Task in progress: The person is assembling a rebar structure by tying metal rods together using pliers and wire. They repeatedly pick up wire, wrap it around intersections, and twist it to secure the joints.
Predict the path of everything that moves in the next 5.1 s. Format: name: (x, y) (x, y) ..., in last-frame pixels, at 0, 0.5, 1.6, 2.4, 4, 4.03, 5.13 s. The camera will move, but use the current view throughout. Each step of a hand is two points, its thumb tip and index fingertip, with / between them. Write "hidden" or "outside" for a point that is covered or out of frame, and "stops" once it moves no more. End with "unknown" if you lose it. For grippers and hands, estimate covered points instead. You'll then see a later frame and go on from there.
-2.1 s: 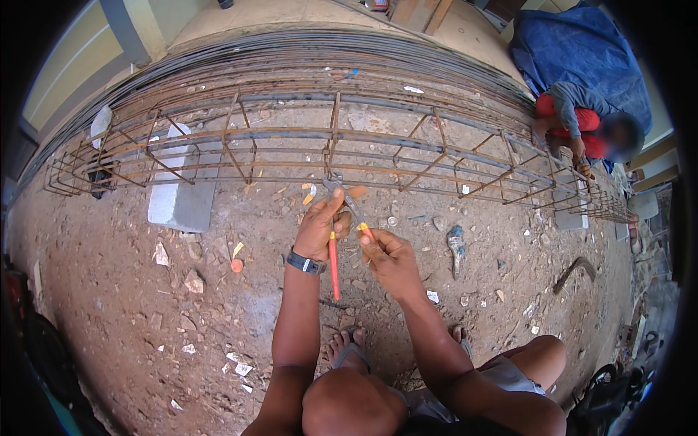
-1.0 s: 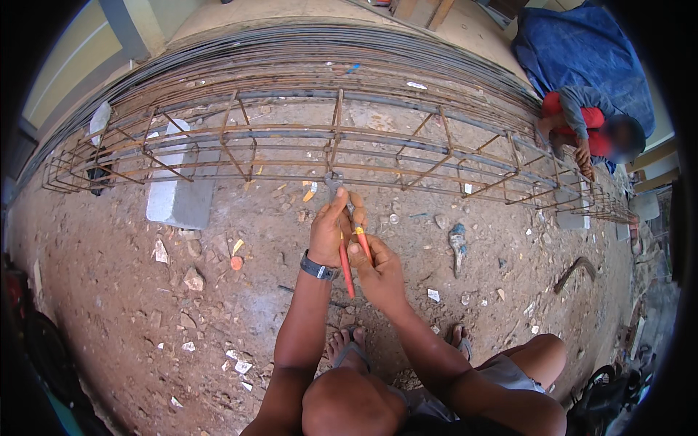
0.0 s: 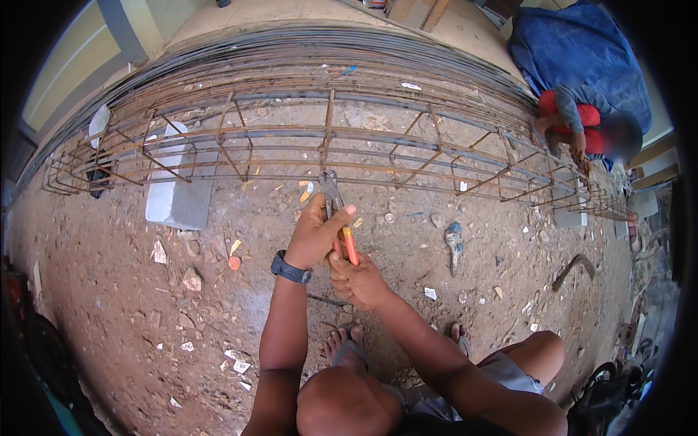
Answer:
orange-handled pliers: (340, 222) (346, 217) (330, 281) hidden (325, 274) stops
left hand: (349, 205)/(343, 209) (362, 198)/(347, 209) (370, 311)/(369, 292) (519, 327)/(524, 316) (371, 293)/(377, 296) (362, 300)/(368, 303) (386, 310)/(382, 310)
right hand: (336, 255)/(328, 258) (345, 256)/(348, 260) (523, 303)/(524, 302) (542, 293)/(542, 295) (471, 374)/(472, 369) (472, 376)/(474, 372) (409, 314)/(415, 310)

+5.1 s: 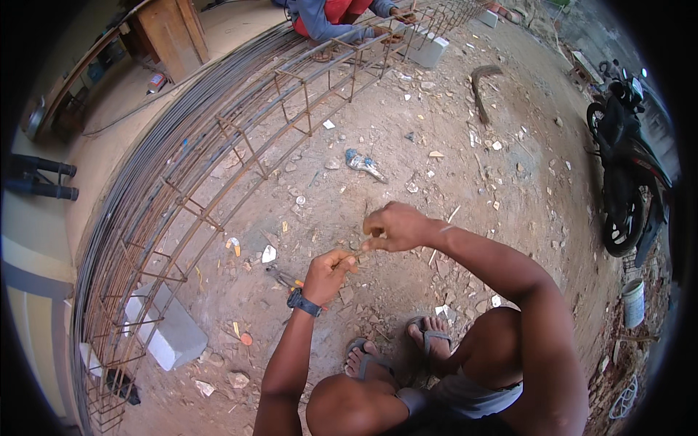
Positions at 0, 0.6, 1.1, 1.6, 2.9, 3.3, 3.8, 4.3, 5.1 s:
thin piece of tie wire: (359, 250) (384, 238) (377, 230) (374, 243) (371, 275) (366, 281) (366, 283) (370, 283) (386, 289)
left hand: (352, 258)/(353, 261) (377, 248)/(376, 253) (389, 246)/(388, 251) (376, 251)/(378, 255) (366, 277)/(363, 276) (360, 285)/(357, 285) (360, 288)/(359, 286) (363, 290)/(360, 290) (375, 295)/(380, 290)
right hand: (367, 243)/(372, 235) (375, 207)/(378, 235) (369, 213)/(371, 226) (397, 254)/(380, 238) (377, 271)/(384, 275) (371, 282)/(380, 277) (375, 285)/(382, 277) (381, 280)/(387, 275) (387, 292)/(396, 294)

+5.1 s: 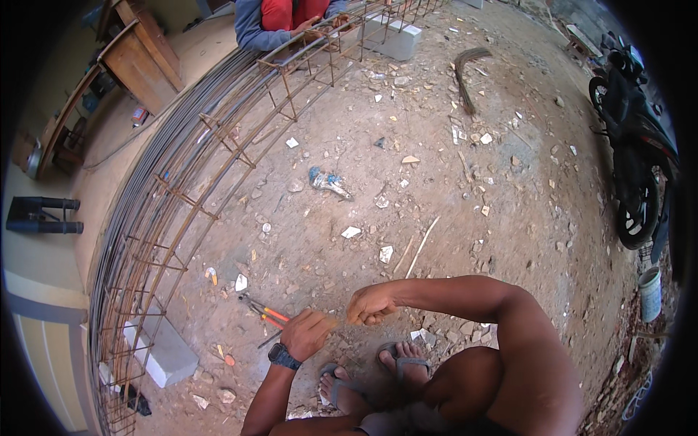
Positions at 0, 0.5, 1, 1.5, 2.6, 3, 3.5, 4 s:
thin piece of tie wire: (342, 319) (288, 318) (247, 350) (192, 392) (238, 367) (271, 330) (285, 294) (280, 307)
left hand: (329, 327)/(332, 322) (270, 340)/(272, 335) (223, 374)/(224, 365) (176, 412)/(164, 406) (208, 387)/(190, 385) (205, 420)/(198, 415) (235, 419)/(209, 414) (245, 403)/(240, 401)
right hand: (346, 322)/(356, 323) (309, 304)/(308, 303) (277, 334)/(287, 335) (231, 372)/(229, 367) (263, 360)/(264, 359) (282, 315)/(285, 315) (292, 287)/(297, 290) (288, 296)/(291, 301)

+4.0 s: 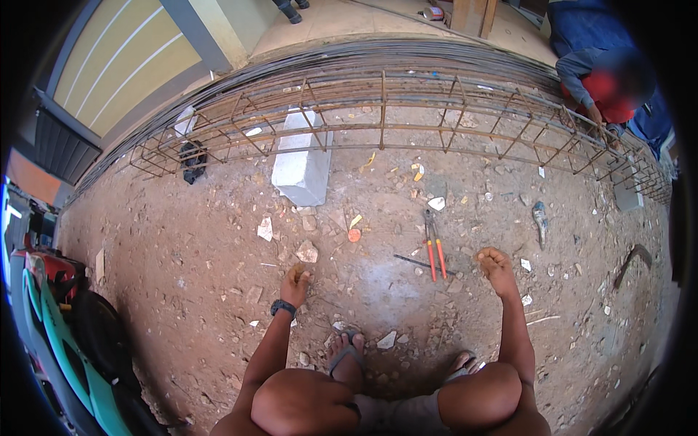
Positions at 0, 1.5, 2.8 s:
thin piece of tie wire: (465, 255) (485, 273) (452, 276)
left hand: (307, 273)/(301, 266) (356, 242)/(355, 233) (384, 252)/(382, 230)
right hand: (481, 256)/(478, 261) (503, 271)/(499, 277) (467, 280)/(463, 283)

